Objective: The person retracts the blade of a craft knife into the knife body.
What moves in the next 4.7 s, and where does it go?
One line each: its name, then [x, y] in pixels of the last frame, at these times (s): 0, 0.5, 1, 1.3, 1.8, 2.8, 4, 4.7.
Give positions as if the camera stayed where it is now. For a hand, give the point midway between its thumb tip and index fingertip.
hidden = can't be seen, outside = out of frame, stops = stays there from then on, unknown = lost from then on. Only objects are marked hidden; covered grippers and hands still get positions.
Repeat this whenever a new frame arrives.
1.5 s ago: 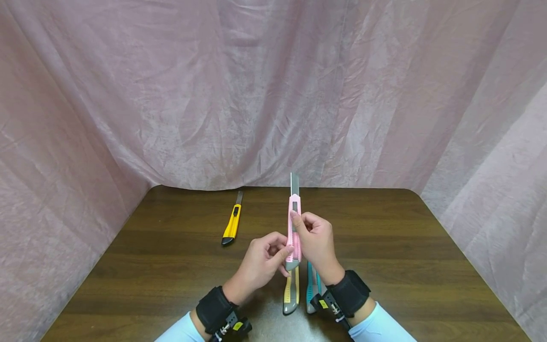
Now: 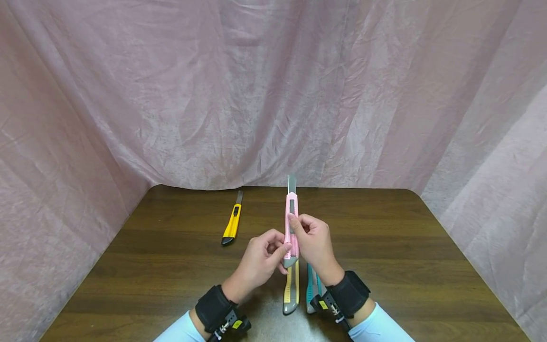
pink craft knife: [291, 230] [290, 229] [289, 228] [288, 227] [288, 225] [286, 223] [284, 219] [282, 218]
left hand: [288, 246] [287, 245] [285, 244] [284, 243] [283, 240] [282, 239] [279, 234] [278, 233]

